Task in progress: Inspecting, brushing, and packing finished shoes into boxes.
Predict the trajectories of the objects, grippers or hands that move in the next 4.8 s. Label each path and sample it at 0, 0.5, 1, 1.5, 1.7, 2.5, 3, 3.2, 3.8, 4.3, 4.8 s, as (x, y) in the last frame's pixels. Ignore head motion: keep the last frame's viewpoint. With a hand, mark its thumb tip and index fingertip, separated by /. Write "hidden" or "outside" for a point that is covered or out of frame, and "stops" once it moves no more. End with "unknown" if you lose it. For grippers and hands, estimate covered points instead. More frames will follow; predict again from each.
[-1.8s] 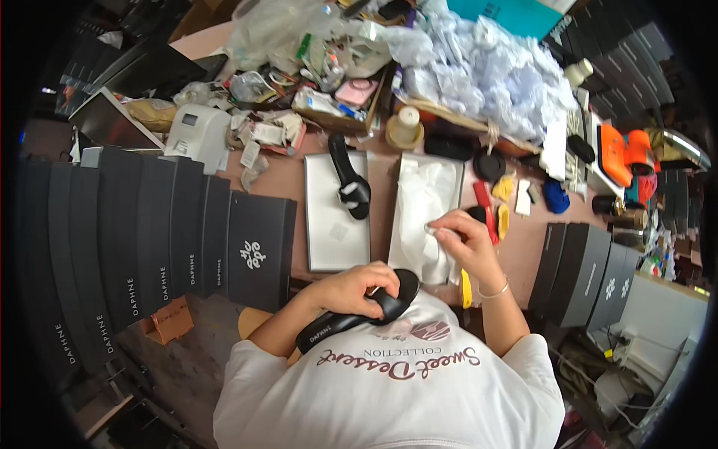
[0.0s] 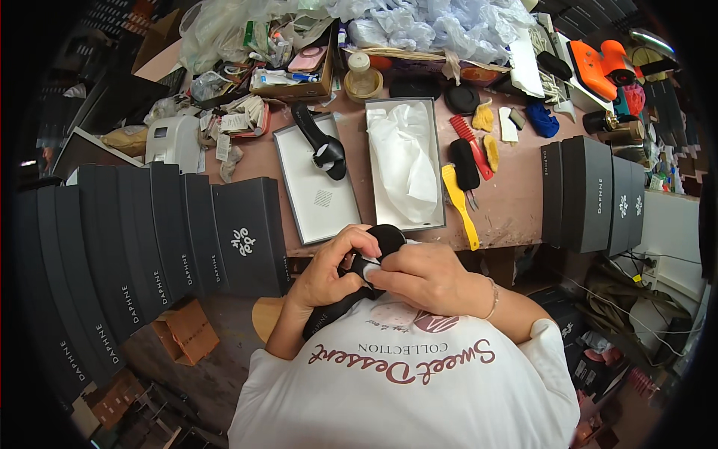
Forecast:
black heeled sandal: (352, 281) (350, 278) (346, 282) (349, 276) (348, 277) (347, 273) (356, 246) (346, 201) (383, 178) (383, 181) (399, 172)
small white wipe: (370, 271) (388, 280) (356, 269) (391, 278) (364, 267) (363, 265) hidden hidden hidden hidden hidden
crumpled off-white cloth: hidden hidden hidden hidden hidden hidden (441, 58) (443, 55) outside outside (429, 9)
left hand: (358, 276)/(369, 254) (349, 276)/(357, 247) (347, 275)/(353, 245) (347, 271)/(351, 239) (350, 275)/(357, 244) (359, 279)/(371, 257) (362, 255)/(372, 230) (351, 201)/(353, 173) (391, 178)/(397, 150) (391, 179)/(398, 153) (398, 174)/(403, 146)
right hand: (392, 289)/(380, 278) (406, 291)/(390, 280) (388, 291)/(372, 279) (412, 290)/(396, 277) (395, 285)/(380, 271) (386, 283)/(373, 273) (440, 28)/(438, 15) (456, 68)/(453, 55) (453, 8)/(442, 2) outside (458, 166)/(468, 159)

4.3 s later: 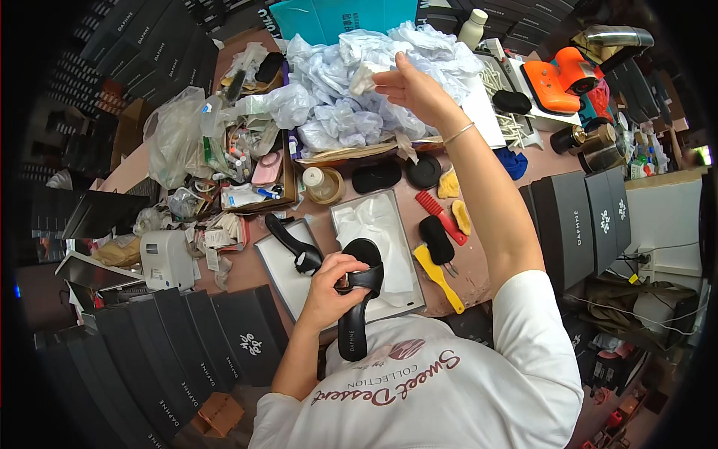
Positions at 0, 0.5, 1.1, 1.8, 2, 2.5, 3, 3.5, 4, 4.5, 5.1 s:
black heeled sandal: (357, 295) (367, 293) (363, 327) (348, 322) (358, 311) (355, 304) (360, 327) (352, 319) (346, 301) (363, 297) (467, 279)
black oval polishing sponge: (436, 239) (432, 237) (377, 299) (390, 266) (442, 225) (423, 207) (356, 300) (408, 250) (452, 245) stops
crumpled off-white cloth: (363, 77) (368, 101) stops
left hand: (364, 291)/(366, 268) (368, 291)/(365, 271) (363, 319)/(355, 303) (346, 320)/(337, 307) (358, 306)/(349, 290) (356, 304)/(350, 286) (357, 317)/(349, 300) (351, 313)/(341, 298) (349, 308)/(317, 292) (337, 315)/(328, 272) (346, 231)/(335, 211)
right hand: (392, 66)/(377, 77) (432, 237)/(441, 226) (403, 308)/(383, 299) (405, 283)/(390, 273) (447, 224)/(449, 202) (428, 202)/(420, 189) (379, 330)/(355, 323) (408, 280)/(407, 248) (371, 335)/(370, 293) (382, 311)/(361, 309) (486, 293)/(460, 299)

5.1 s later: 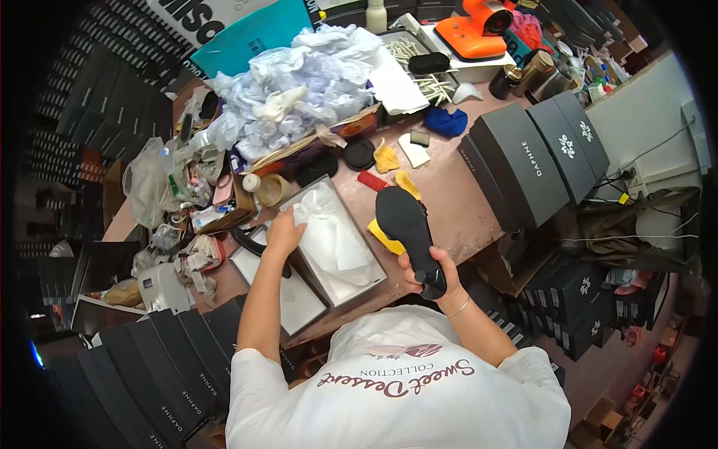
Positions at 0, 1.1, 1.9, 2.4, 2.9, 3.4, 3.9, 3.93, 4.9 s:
black heeled sandal: (411, 238) (409, 249) (423, 258) (359, 250) (338, 273) (355, 263) (284, 304) (285, 303) (270, 300)
white translucent shoe bag: (333, 238) (323, 269) (335, 256) (344, 254) (304, 276) (321, 305) (269, 313) (269, 312) (219, 326)
white translucent shoe bag: hidden (302, 258) (302, 258) (302, 258) (302, 258) (302, 258) (302, 258) (302, 258) (288, 267)
left hand: (302, 224)/(291, 209) (308, 288)/(295, 273) (313, 270)/(309, 261) (338, 295)/(340, 276) (315, 286)/(315, 283) (399, 352)/(397, 346) (289, 316)/(277, 308) (293, 316)/(281, 308) (307, 282)/(302, 268)
right hand: (434, 248)/(409, 260) (429, 249)/(397, 247) (455, 251)/(421, 263) (380, 263)/(376, 263) (350, 274)/(341, 277) (332, 271)/(328, 252) (337, 325)/(324, 314) (334, 307)/(324, 293) (324, 280)/(316, 253)

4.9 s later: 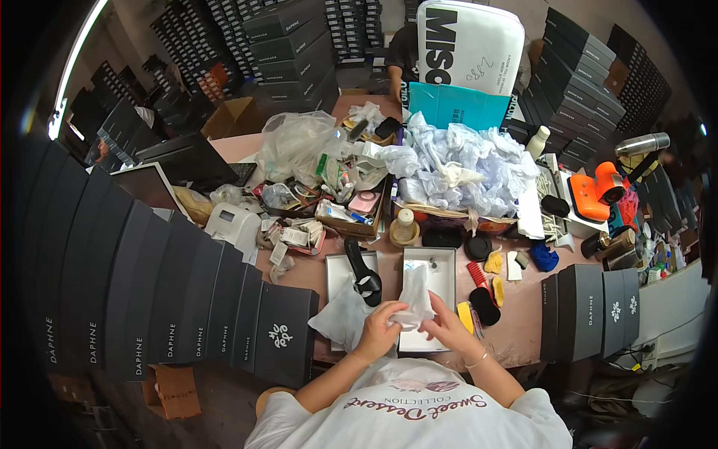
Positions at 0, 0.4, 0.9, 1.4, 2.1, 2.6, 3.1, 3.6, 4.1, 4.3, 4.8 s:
black heeled sandal: (362, 272) (362, 272) (362, 272) (359, 274) (371, 322) (425, 324) (435, 334) (441, 317) (419, 321) (422, 324) (432, 328)
white translucent shoe bag: (414, 297) (403, 335) (365, 335) (323, 282) (385, 293) (379, 254) (350, 302) (364, 286) (398, 284) (408, 280) (412, 281)
left hand: (401, 318)/(404, 306) (377, 331)/(385, 314) (332, 336)/(338, 325) (347, 316)/(346, 311) (364, 312)/(376, 308) (365, 290)/(371, 278) (314, 272)/(321, 267) (341, 262)/(341, 257) (367, 277)/(367, 270) (386, 283)/(382, 277) (377, 316)/(379, 301)
right hand: (418, 325)/(419, 301) (408, 324)/(401, 317) (373, 336)/(372, 326) (362, 278)/(365, 268) (379, 328)/(366, 317) (417, 332)/(411, 325) (438, 362)/(424, 344) (451, 333)/(428, 314) (429, 315)/(414, 304) (442, 323)/(414, 311) (451, 322)/(421, 311)

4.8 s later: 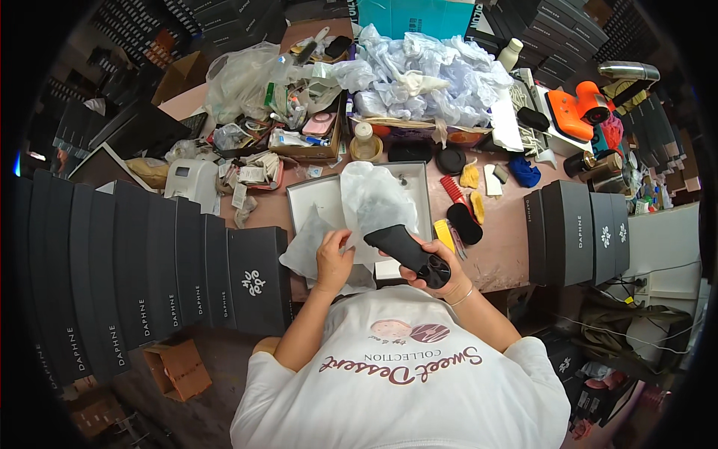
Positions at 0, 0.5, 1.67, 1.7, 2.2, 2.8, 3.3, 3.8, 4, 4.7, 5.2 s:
black heeled sandal: (319, 254) (319, 254) (309, 266) (307, 268) (328, 241) (378, 233) (374, 226) (374, 226) (374, 226) hidden hidden
black heeled sandal: (406, 251) (414, 241) (504, 251) (504, 251) (504, 251) (504, 251) (509, 248) (430, 258) (401, 216) (386, 223) hidden
white translucent shoe bag: (316, 253) (316, 253) (317, 263) (315, 265) (327, 243) (376, 234) (374, 226) (374, 226) (374, 226) hidden hidden
white translucent shoe bag: (377, 201) (397, 201) (504, 251) (504, 251) (504, 251) (504, 251) (509, 248) (430, 258) (401, 216) (386, 223) hidden
grey shoebox lid with white logo: (321, 219) (321, 219) (321, 219) (321, 219) (321, 219) (321, 219) (321, 219) (321, 219) (321, 219) (320, 220) (397, 224)
left hand: (348, 244)/(347, 227) (391, 251)/(402, 234) (291, 294)/(302, 285) (280, 295)/(298, 288) (300, 264)/(298, 240) (377, 256)/(389, 244) (460, 219)/(454, 228) (417, 236)/(431, 212) (393, 221)/(389, 205) (336, 268)/(331, 270) (366, 249)/(364, 241)
right hand: (426, 244)/(393, 233) (430, 243)/(410, 239) (326, 259)/(307, 248) (314, 256)/(297, 250) (383, 275)/(376, 278) (380, 270)/(385, 247) (538, 246)/(540, 234) (475, 282)/(460, 257) (400, 250)/(415, 212) (395, 251)/(387, 237) (412, 234)/(415, 225)

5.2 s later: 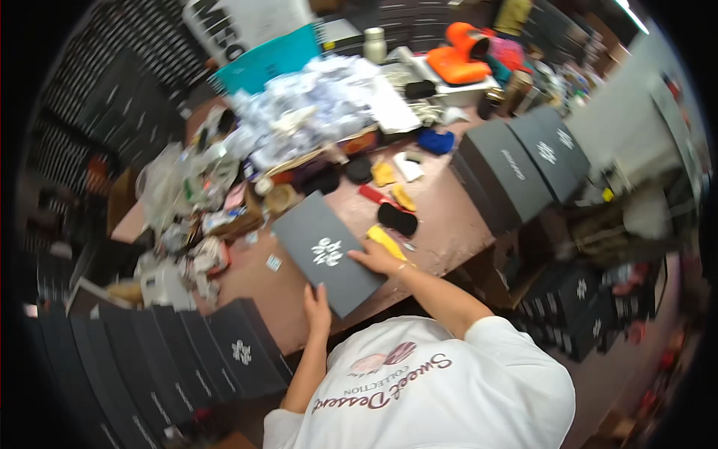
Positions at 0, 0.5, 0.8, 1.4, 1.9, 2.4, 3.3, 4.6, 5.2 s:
grey shoebox base with white interior: (332, 257) (322, 277) (464, 306) (562, 402) (562, 399) (562, 399) hidden hidden hidden
grey shoebox lid with white logo: (329, 253) (315, 285) (480, 312) (572, 409) (571, 407) (571, 407) hidden hidden hidden
grey shoebox base with white interior: (247, 354) (247, 354) (248, 350) (251, 343) (253, 339) (264, 337) (328, 280) (333, 258) (333, 258)
grey shoebox lid with white logo: (246, 349) (246, 349) (246, 349) (246, 349) (238, 346) (252, 335) (295, 265) (295, 273) (268, 292)
left hand: (318, 286)/(316, 280) (310, 305)/(314, 299) (396, 308)/(404, 275) (437, 335)/(448, 318) (235, 334)/(215, 323) (266, 358)/(273, 358) (277, 297)/(313, 293) (273, 314)/(281, 303) (340, 279)/(339, 266)
right hand: (350, 254)/(353, 244) (336, 297)/(343, 267) (466, 342)/(466, 312) (556, 413)/(540, 413) (409, 318)/(411, 310) (284, 343)/(287, 321) (334, 255)/(328, 234) (326, 345)/(310, 324) (375, 266)/(361, 248)

